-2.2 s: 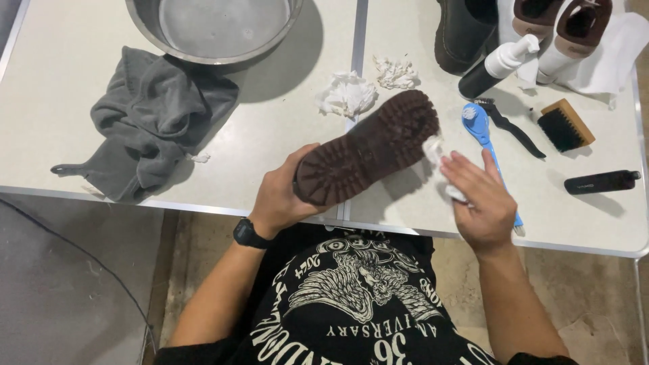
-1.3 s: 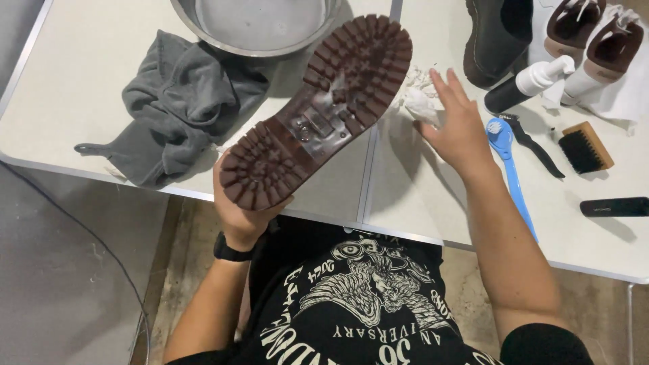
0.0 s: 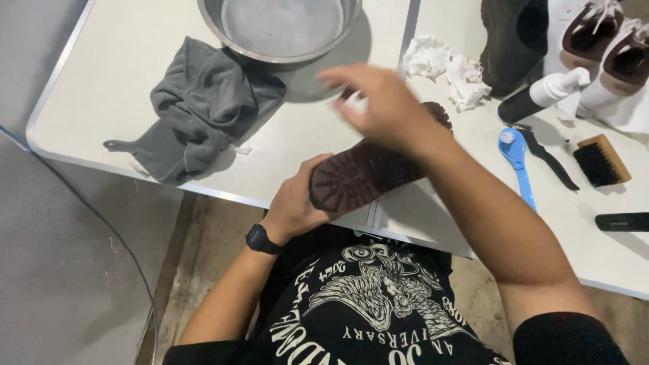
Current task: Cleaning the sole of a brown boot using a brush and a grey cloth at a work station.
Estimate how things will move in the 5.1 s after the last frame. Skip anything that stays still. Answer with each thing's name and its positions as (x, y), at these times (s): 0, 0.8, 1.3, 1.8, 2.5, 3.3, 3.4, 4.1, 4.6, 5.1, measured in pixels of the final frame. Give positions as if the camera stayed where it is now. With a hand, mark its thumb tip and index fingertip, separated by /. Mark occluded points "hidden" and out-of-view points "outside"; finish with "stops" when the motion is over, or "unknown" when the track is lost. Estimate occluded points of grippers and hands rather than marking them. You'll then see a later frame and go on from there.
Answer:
brown boot with lug sole: (373, 170) (365, 168) (433, 98) (370, 137) (376, 137) (373, 143) (373, 142) (374, 144) (367, 147) (362, 164)
grey cloth: (208, 109) (221, 49) hidden hidden (460, 194) (458, 194) (462, 193) (523, 210) (453, 181) (453, 182)
left hand: (345, 210)/(329, 155) (351, 202)/(331, 149) (338, 201)/(326, 158) (344, 188)/(315, 135) (345, 193)/(320, 136) (346, 195)/(321, 137) (346, 194)/(321, 136) (343, 197)/(322, 143) (346, 195)/(333, 137) (345, 201)/(340, 146)
right hand: (338, 102)/(317, 77) outside unknown

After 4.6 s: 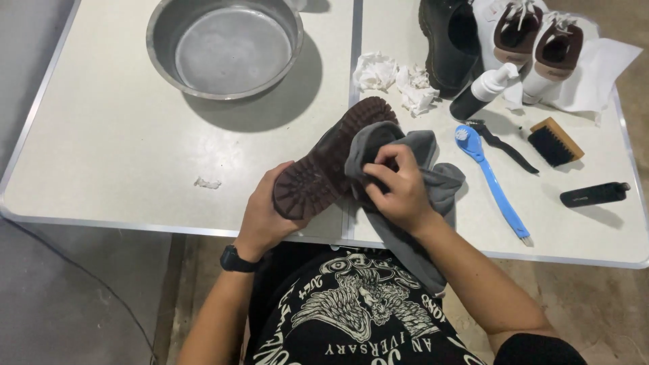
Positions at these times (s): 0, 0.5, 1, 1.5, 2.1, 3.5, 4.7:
brown boot with lug sole: (327, 162) (325, 179) (330, 169) (322, 173) (320, 178) (326, 175) (328, 172)
right hand: (364, 178)/(368, 170) (339, 164)/(333, 138) (351, 187)/(341, 168) (336, 178)/(324, 162) (330, 158)/(317, 149) (348, 177)/(329, 164) (339, 186)/(328, 166)

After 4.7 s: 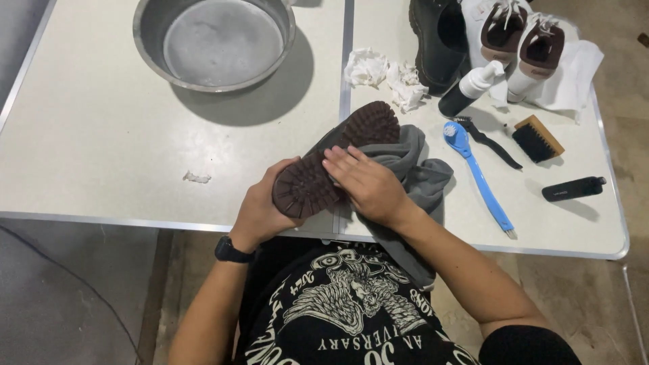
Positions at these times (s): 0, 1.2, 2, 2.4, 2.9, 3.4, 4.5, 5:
brown boot with lug sole: (320, 167) (317, 168) (313, 170) (330, 159) (311, 181) (329, 159) (331, 159) (318, 169)
right hand: (332, 181)/(321, 161) (337, 187)/(322, 170) (329, 175)/(317, 161) (364, 187)/(345, 178) (327, 178)/(314, 160) (350, 200)/(333, 188) (363, 186)/(348, 182) (335, 161)/(331, 128)

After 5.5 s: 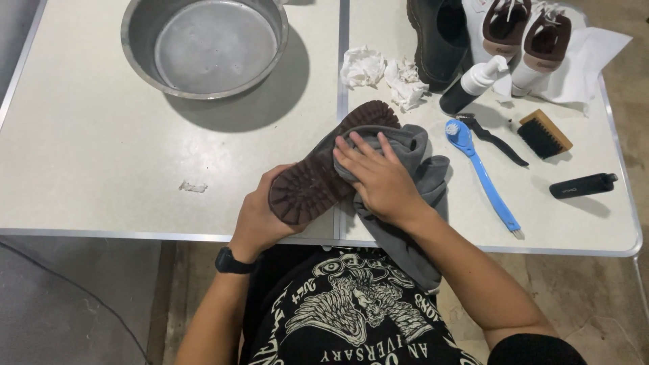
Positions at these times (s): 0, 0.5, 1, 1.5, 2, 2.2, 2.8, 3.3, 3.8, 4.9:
brown boot with lug sole: (322, 172) (327, 165) (306, 179) (324, 167) (310, 178) (312, 179) (329, 166) (314, 176) (325, 165) (328, 168)
grey cloth: (411, 177) (408, 177) (397, 170) (401, 177) (401, 175) (404, 177) (403, 188) (406, 176) (404, 175) (407, 180)
right hand: (347, 177)/(332, 150) (348, 192)/(341, 169) (314, 172)/(309, 151) (345, 209)/(333, 193) (320, 176)/(313, 148) (328, 185)/(316, 160) (351, 184)/(338, 165) (330, 179)/(327, 154) (347, 189)/(349, 172) (342, 203)/(343, 182)

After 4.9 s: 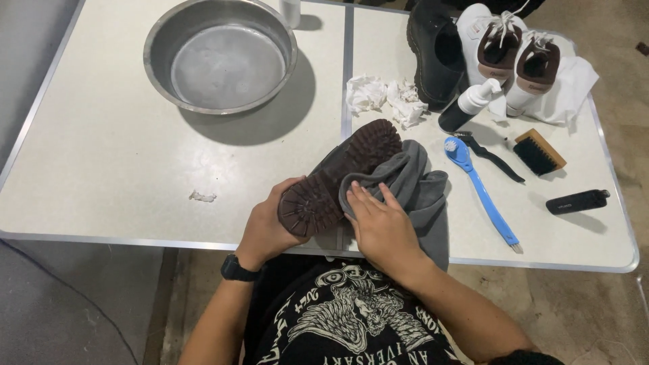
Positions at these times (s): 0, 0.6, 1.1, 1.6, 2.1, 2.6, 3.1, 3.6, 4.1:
brown boot with lug sole: (333, 179) (331, 179) (317, 185) (331, 176) (323, 187) (320, 188) (321, 184) (328, 179) (319, 190)
right hand: (345, 214)/(347, 194) (358, 188)/(350, 171) (335, 214)/(327, 194) (384, 215)/(375, 204) (343, 186)/(338, 165) (334, 186)/(327, 161) (339, 200)/(332, 179) (350, 211)/(342, 196) (337, 184)/(333, 163)

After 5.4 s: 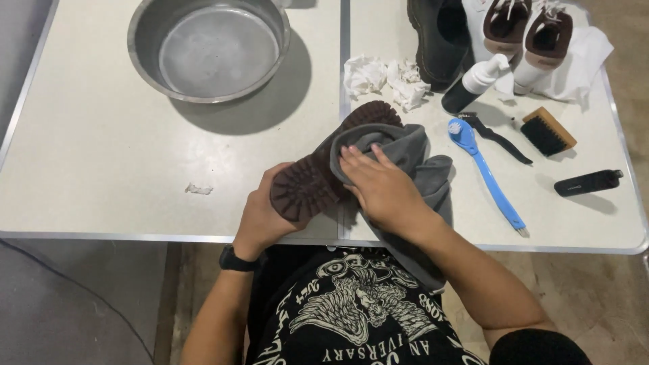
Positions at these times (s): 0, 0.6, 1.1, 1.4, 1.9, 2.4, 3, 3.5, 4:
brown boot with lug sole: (319, 172) (325, 170) (320, 166) (330, 163) (311, 179) (329, 164) (311, 176) (330, 163) (312, 181)
right hand: (345, 181)/(336, 156) (357, 182)/(348, 160) (355, 200)/(330, 181) (380, 211)/(360, 192) (321, 189)/(317, 153) (357, 208)/(337, 196) (325, 181)/(318, 156) (360, 208)/(344, 198) (323, 174)/(318, 149)

